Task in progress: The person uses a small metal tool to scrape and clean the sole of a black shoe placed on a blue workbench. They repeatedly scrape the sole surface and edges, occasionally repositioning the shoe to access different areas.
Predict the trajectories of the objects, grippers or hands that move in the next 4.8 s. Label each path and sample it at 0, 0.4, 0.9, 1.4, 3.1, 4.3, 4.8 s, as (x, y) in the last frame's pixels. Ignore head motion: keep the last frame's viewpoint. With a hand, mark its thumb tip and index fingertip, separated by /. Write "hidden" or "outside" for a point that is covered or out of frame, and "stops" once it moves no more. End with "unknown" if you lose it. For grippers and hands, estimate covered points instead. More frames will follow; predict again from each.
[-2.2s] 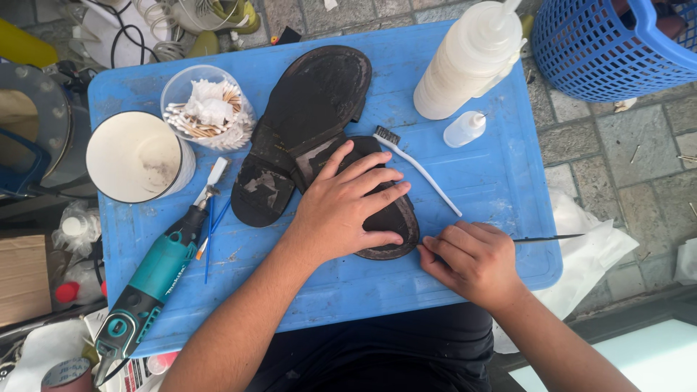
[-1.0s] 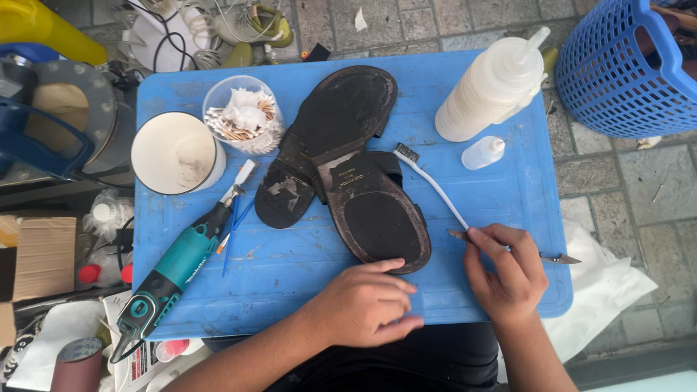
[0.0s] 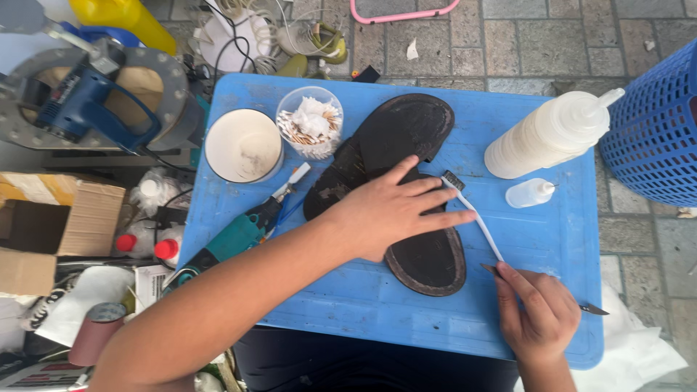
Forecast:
black sandal: (412, 221) (421, 208) (374, 280) (400, 286) (373, 264) (336, 277) (356, 265)
thin metal scraping tool: (544, 292) (559, 287) (549, 275) (520, 263) hidden (495, 208) (542, 199)
teal rotary tool: (231, 242) (231, 242) (231, 242) (231, 242) (107, 305) (177, 248) (177, 248)
left hand: (381, 250)/(475, 215) (398, 264)/(481, 212) (394, 338)/(425, 242) (358, 275)/(332, 222) (141, 297)/(119, 312) (410, 297)/(391, 209) (435, 299)/(428, 210)
right hand: (496, 274)/(502, 266) (525, 270)/(533, 266) (520, 260)/(524, 254) (451, 294)/(450, 255) (414, 197)/(414, 188) (458, 228)/(439, 217) (483, 234)/(466, 224)

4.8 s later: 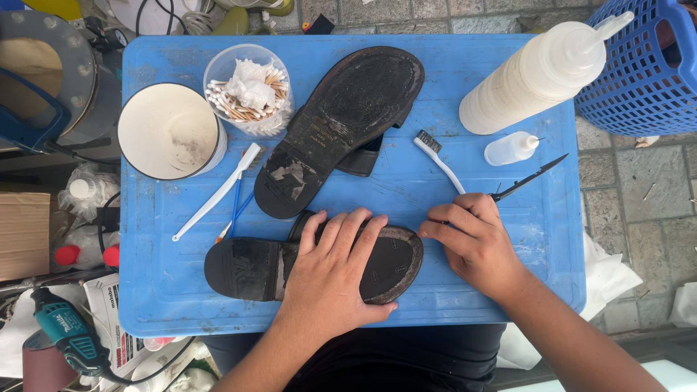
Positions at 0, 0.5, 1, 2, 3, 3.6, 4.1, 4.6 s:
thin metal scraping tool: (497, 197) (488, 207) (488, 207) (488, 204) (495, 215) (497, 215) (497, 223) (498, 232)
left hand: (393, 311)/(379, 219) (385, 316)/(374, 224) (387, 317)/(375, 225) (389, 318)/(378, 223) (389, 322)/(377, 225) (390, 320)/(379, 225) (389, 319)/(394, 224) (398, 308)/(389, 230)
right hand: (439, 235)/(421, 229) (436, 240)/(416, 234) (436, 240)/(416, 232) (435, 238)/(418, 232) (440, 242)/(421, 234) (439, 239)/(423, 231) (440, 250)/(425, 242) (438, 249)/(426, 243)

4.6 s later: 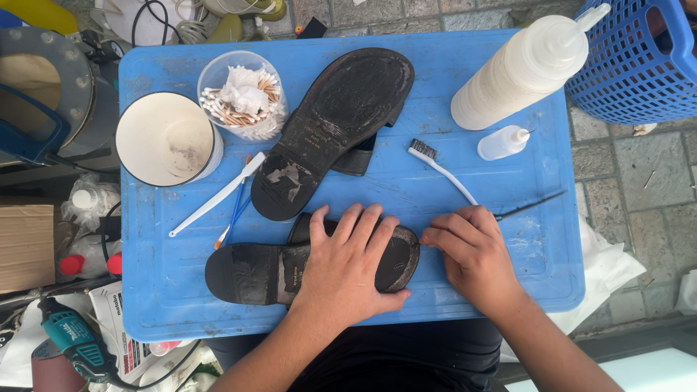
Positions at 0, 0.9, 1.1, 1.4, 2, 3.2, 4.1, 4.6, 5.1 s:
thin metal scraping tool: (497, 218) (499, 225) (500, 234) (500, 232) (500, 233) (504, 249) (500, 250) (501, 253) (499, 247)

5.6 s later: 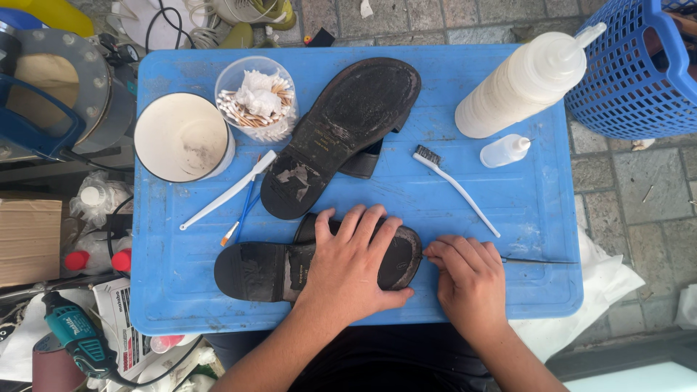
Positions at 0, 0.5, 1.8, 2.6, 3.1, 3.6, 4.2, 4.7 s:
black sandal: (317, 268) (318, 267) (317, 267) (316, 267) (318, 268) (324, 266) (324, 289) (324, 289)
thin metal scraping tool: (503, 259) (506, 258) (502, 221) (498, 206) (496, 208) (504, 217) (507, 224) (473, 222)
left hand: (407, 296)/(393, 221) (407, 297)/(393, 222) (408, 298)/(395, 223) (407, 297)/(395, 221) (408, 299)/(395, 222) (416, 302)/(397, 220) (412, 234)/(393, 234) (409, 192)/(409, 185)
right hand: (439, 252)/(430, 248) (444, 254)/(433, 247) (445, 238)/(430, 231) (447, 236)/(428, 228) (448, 235)/(429, 228) (443, 238)/(441, 227) (448, 193)/(455, 194) (425, 200)/(426, 180)

